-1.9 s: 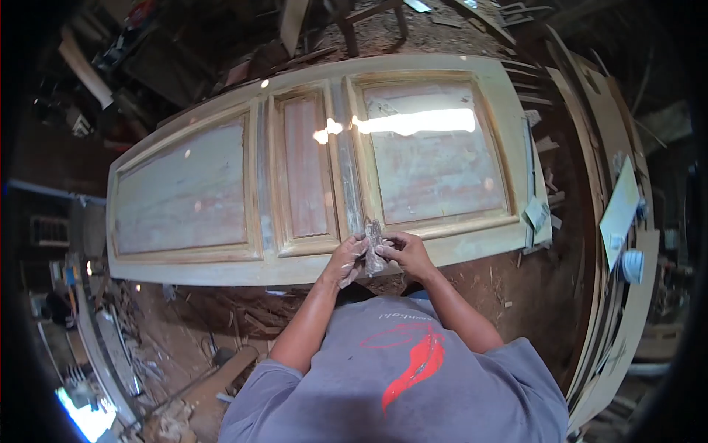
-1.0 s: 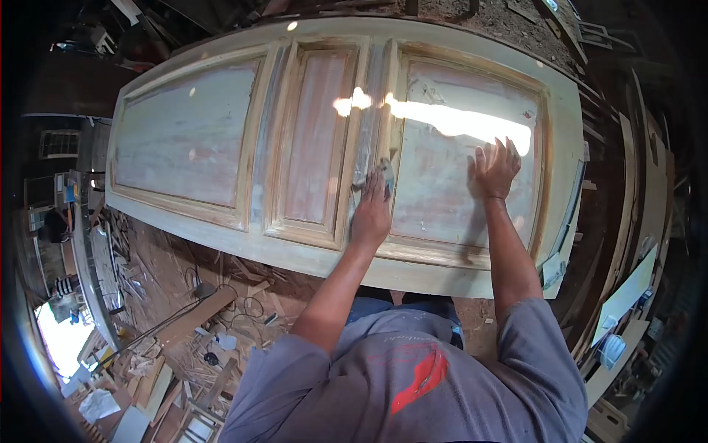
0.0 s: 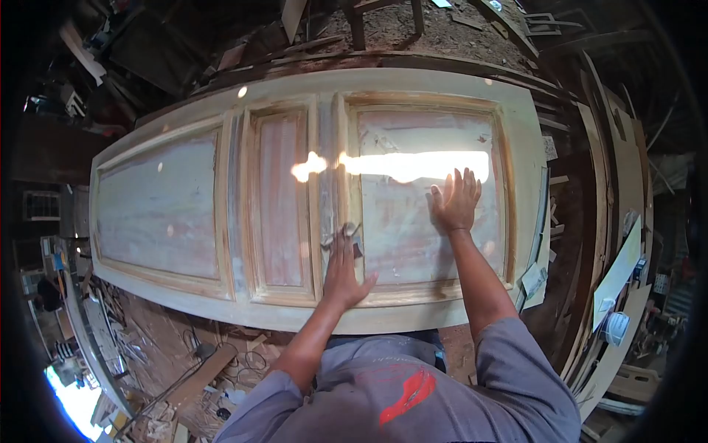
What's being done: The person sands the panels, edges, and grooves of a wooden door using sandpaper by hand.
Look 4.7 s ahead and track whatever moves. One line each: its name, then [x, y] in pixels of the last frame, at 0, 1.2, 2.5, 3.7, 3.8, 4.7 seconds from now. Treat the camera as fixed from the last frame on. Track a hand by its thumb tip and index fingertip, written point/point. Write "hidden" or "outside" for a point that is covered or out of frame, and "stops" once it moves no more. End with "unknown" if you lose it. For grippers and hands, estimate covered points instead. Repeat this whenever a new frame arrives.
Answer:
folded worn sandpaper: [346, 240] [340, 122] [336, 107] [338, 96] [337, 99] [336, 129]
left hand: [376, 265]/[346, 223] [371, 152]/[342, 118] [363, 132]/[333, 97] [363, 124]/[335, 89] [362, 126]/[335, 91] [362, 159]/[336, 115]
right hand: [435, 187]/[457, 168] [430, 212]/[455, 190] stops

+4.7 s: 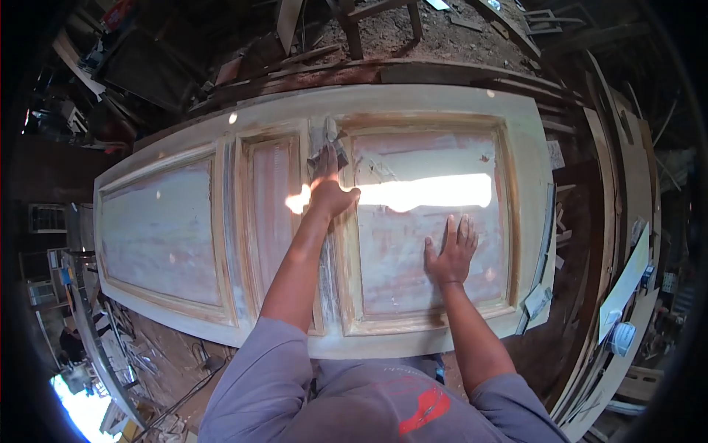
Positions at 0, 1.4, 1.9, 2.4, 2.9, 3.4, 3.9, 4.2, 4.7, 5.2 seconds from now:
folded worn sandpaper: [329, 157] [333, 218] [336, 228] [328, 245] [324, 191] [323, 161] [323, 168] [326, 218] [320, 165] [317, 133]
left hand: [357, 188]/[328, 142] [365, 252]/[333, 213] [346, 247]/[334, 231] [334, 263]/[330, 266] [331, 211]/[328, 216] [329, 175]/[323, 176] [329, 178]/[322, 183] [333, 230]/[328, 234] [326, 178]/[321, 176] [326, 142]/[321, 146]

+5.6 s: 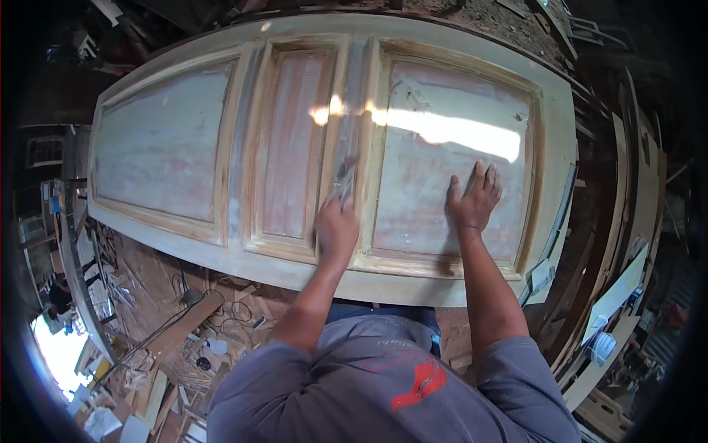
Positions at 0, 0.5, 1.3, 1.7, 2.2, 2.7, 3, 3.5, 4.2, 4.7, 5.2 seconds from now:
folded worn sandpaper: [344, 186] [340, 239] [339, 231] [357, 68] [357, 72] [354, 94] [338, 240] [358, 67] [342, 205] [366, 40] [344, 184]
left hand: [349, 200]/[343, 200] [343, 254]/[337, 251] [345, 250]/[340, 248] [363, 83]/[355, 87] [364, 86]/[354, 87] [362, 111]/[354, 122] [344, 256]/[341, 254] [368, 82]/[361, 87] [350, 220]/[343, 221] [368, 52]/[361, 55] [355, 204]/[345, 208]

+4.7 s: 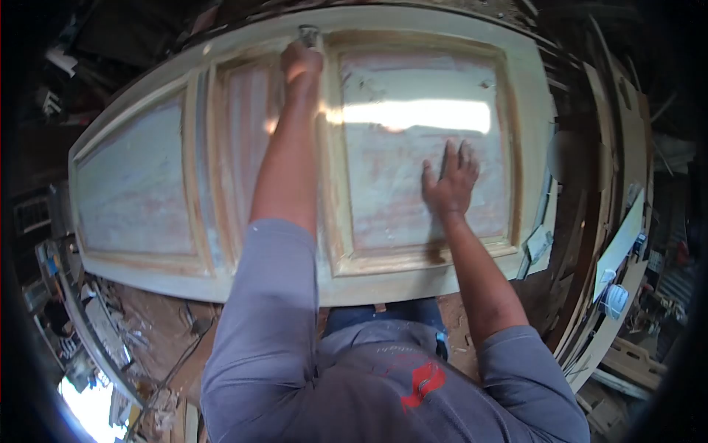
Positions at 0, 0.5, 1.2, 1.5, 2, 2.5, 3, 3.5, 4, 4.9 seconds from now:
folded worn sandpaper: [308, 39] [311, 193] [373, 319] [470, 271] [385, 278] [355, 274] [361, 282] [415, 292] [431, 287] [496, 276]
left hand: [311, 51]/[305, 55] [326, 211]/[318, 217] [374, 327]/[369, 307] [354, 314]/[343, 297] [314, 278]/[309, 263] [313, 272]/[306, 251] stops
right hand: [428, 164]/[452, 140] [430, 164]/[456, 140] [372, 327]/[370, 314] [466, 280]/[471, 270] [374, 297]/[370, 277] [338, 293]/[343, 267] [348, 303]/[346, 277] [403, 292]/[416, 273] [414, 287]/[431, 272] [486, 262]/[502, 257]

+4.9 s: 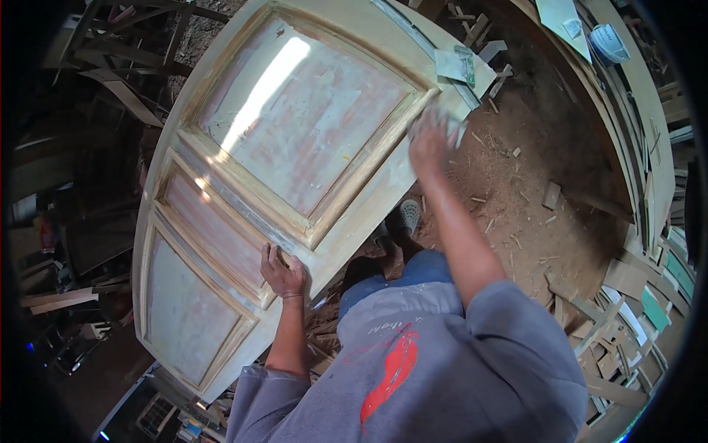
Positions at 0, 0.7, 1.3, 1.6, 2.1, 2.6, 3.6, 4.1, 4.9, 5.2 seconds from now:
folded worn sandpaper: [440, 127] [445, 122] [444, 114] [448, 110] [438, 128] [346, 237] [353, 236] [372, 213] [456, 108] [436, 136]
left hand: [292, 256]/[274, 244] [291, 256]/[273, 244] [292, 257]/[274, 246] [292, 257]/[274, 245] [293, 257]/[274, 246] [293, 258]/[276, 248] [295, 265]/[290, 258] stops
right hand: [413, 126]/[428, 108] [420, 119]/[432, 102] [420, 121]/[431, 103] [425, 108]/[437, 92] [415, 123]/[427, 108] [324, 244]/[334, 222] [325, 236]/[341, 218] [342, 210]/[360, 191] [431, 101]/[444, 88] [409, 134]/[421, 115]

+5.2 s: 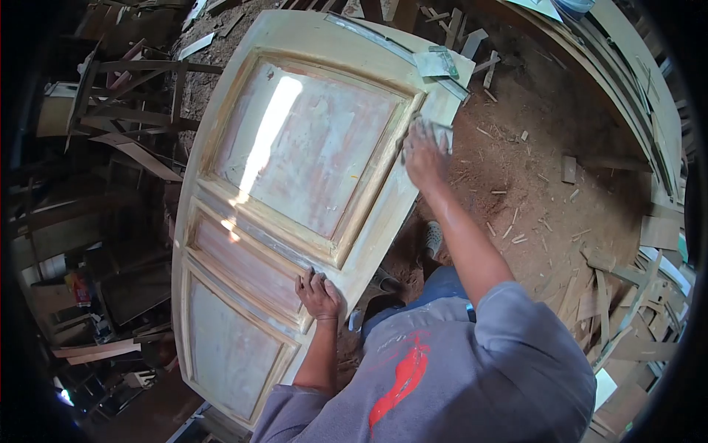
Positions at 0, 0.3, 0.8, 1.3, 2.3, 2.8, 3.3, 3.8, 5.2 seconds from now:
folded worn sandpaper: [431, 136] [439, 125] [430, 144] [431, 140] [433, 135] [438, 115] [440, 106] [438, 114] [351, 232]
right hand: [405, 141]/[413, 120] [413, 128]/[422, 105] [406, 144]/[413, 124] [405, 146]/[413, 125] [408, 144]/[414, 122] [414, 117]/[423, 97] [417, 108]/[426, 91] [413, 115]/[423, 97] [347, 255]/[333, 241]

